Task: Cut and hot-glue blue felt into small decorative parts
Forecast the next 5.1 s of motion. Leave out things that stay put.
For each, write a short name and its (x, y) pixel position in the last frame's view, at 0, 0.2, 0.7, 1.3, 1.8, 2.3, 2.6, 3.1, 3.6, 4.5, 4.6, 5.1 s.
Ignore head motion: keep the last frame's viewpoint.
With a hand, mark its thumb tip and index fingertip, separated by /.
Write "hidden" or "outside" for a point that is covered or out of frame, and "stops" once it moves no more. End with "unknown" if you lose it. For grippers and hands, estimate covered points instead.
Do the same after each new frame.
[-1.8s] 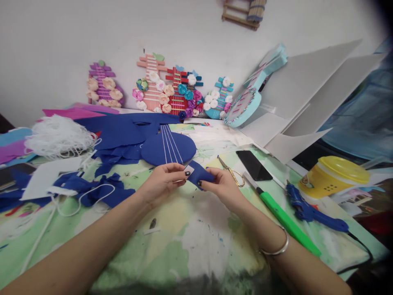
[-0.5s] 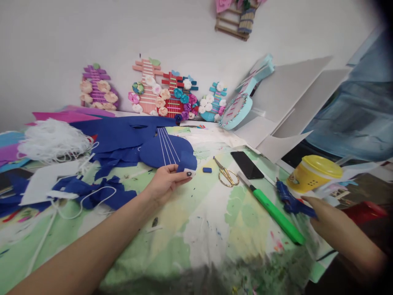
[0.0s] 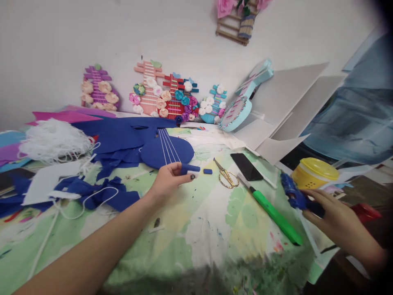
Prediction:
small blue felt piece with white insert: (190, 169) (194, 172) (190, 169) (191, 169) (190, 169) (191, 170) (191, 169) (189, 167) (192, 168) (198, 172) (200, 172) (198, 169)
blue hot glue gun: (298, 197) (302, 192) (226, 180) (223, 180) (230, 180) (232, 183) (227, 194) (271, 179) (276, 187) stops
right hand: (302, 207)/(296, 194) (290, 204)/(293, 196) (221, 188)/(221, 197) (219, 189)/(215, 193) (225, 188)/(226, 199) (227, 192)/(224, 189) (231, 201)/(228, 194) (282, 186)/(276, 179) (234, 170)/(228, 164) (202, 166)/(199, 161) (202, 167)/(201, 160) (199, 167)/(204, 174)

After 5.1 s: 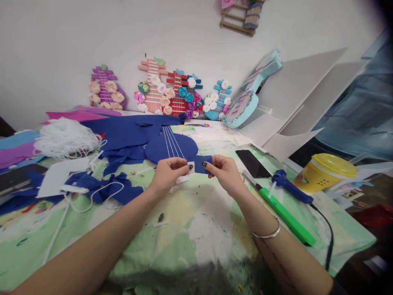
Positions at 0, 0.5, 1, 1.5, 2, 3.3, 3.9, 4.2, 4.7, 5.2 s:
small blue felt piece with white insert: (201, 165) (200, 166) (198, 166) (197, 167) (197, 167) (188, 163) (193, 171) (195, 180) (195, 186) (197, 184)
left hand: (194, 167)/(189, 164) (192, 168)/(189, 167) (192, 168)/(188, 167) (191, 169)/(187, 168) (191, 168)/(187, 169) (192, 165)/(190, 162) (198, 178)/(200, 166) (197, 180)/(201, 181) (196, 188)/(203, 185) (200, 184)/(201, 189)
right hand: (202, 162)/(208, 169) (204, 163)/(215, 175) (202, 163)/(209, 175) (200, 164)/(208, 177) (198, 166)/(211, 178) (199, 174)/(194, 164) (203, 176)/(200, 165) (207, 179)/(207, 173) (289, 194)/(295, 193) (291, 190)/(294, 185)

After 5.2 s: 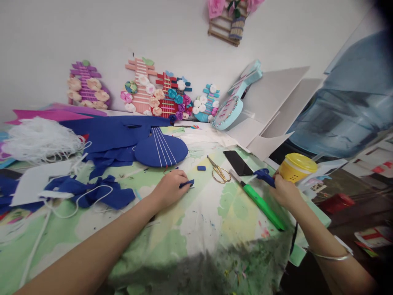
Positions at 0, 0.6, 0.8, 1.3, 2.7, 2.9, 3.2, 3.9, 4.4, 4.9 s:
blue hot glue gun: (266, 177) (220, 186) (212, 184) (206, 184) (211, 185) (213, 183) (212, 185) (216, 184) (210, 188) (229, 183)
left hand: (190, 183)/(191, 188) (186, 179)/(186, 183) (185, 177)/(185, 182) (184, 177)/(186, 181) (185, 178)/(186, 181) (185, 178)/(187, 181) (185, 178)/(186, 181) (185, 177)/(187, 181) (185, 178)/(187, 181) (188, 178)/(187, 181)
right hand: (269, 185)/(272, 181) (220, 195)/(217, 203) (212, 195)/(212, 204) (208, 196)/(210, 204) (211, 197)/(216, 207) (215, 196)/(220, 206) (212, 199)/(217, 209) (217, 197)/(223, 207) (212, 201)/(219, 213) (228, 193)/(230, 195)

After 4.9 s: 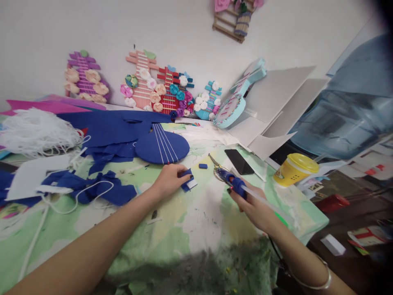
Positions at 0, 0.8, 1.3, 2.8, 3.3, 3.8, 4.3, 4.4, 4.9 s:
small blue felt piece with white insert: (187, 179) (190, 172) (189, 171) (192, 176) (193, 175) (196, 175) stops
blue hot glue gun: (233, 182) (271, 184) stops
left hand: (190, 176)/(189, 179) (193, 167)/(192, 167) (191, 165)/(189, 165) (193, 179)/(196, 176) (192, 176)/(196, 174) (194, 174)/(199, 175) (192, 174)/(198, 178) (193, 174)/(198, 178) (196, 175)/(199, 180)
right hand: (231, 191)/(234, 193) (266, 183)/(258, 177) (197, 177)/(196, 173) (196, 179)/(198, 177) (197, 178)/(198, 176) (200, 177)/(200, 175) stops

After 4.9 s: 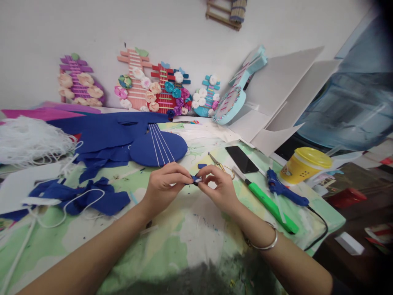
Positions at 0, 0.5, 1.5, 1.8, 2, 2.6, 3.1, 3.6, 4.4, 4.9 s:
small blue felt piece with white insert: (195, 179) (196, 180) (192, 173) (191, 173) (189, 172) (191, 174) stops
left hand: (191, 179)/(195, 184) (190, 185)/(197, 194) (193, 178)/(191, 182) (192, 178)/(192, 181) (192, 176)/(191, 181) (194, 178)/(193, 182) (195, 179)/(194, 181) (194, 180)/(194, 184) (195, 180)/(194, 185) (198, 184)/(195, 184)
right hand: (199, 182)/(198, 177) (203, 172)/(196, 175) (198, 175)/(199, 174) (198, 177)/(197, 172) (194, 190)/(194, 167) (195, 190)/(194, 172) (196, 191)/(195, 172) stops

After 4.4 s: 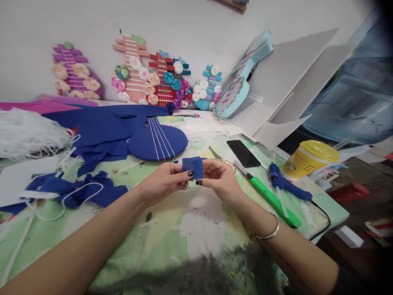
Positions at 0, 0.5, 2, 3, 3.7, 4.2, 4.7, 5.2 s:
small blue felt piece with white insert: (193, 168) (190, 169) (192, 174) (194, 185) (195, 201) stops
blue hot glue gun: (282, 183) (282, 183) (282, 183) (282, 183) (281, 175) (281, 181) (290, 186) (215, 212)
left hand: (195, 174)/(195, 179) (198, 178)/(195, 177) (195, 169)/(197, 177) (184, 186)/(192, 187) (193, 196)/(198, 192) (188, 199)/(194, 193) (179, 204)/(187, 203) (202, 242)/(196, 216)
right hand: (198, 184)/(197, 165) (198, 187)/(195, 168) (197, 172)/(196, 174) (200, 187)/(199, 188) (282, 189)/(272, 184) (292, 194)/(288, 182) (282, 198)/(279, 196) (217, 225)/(215, 220)

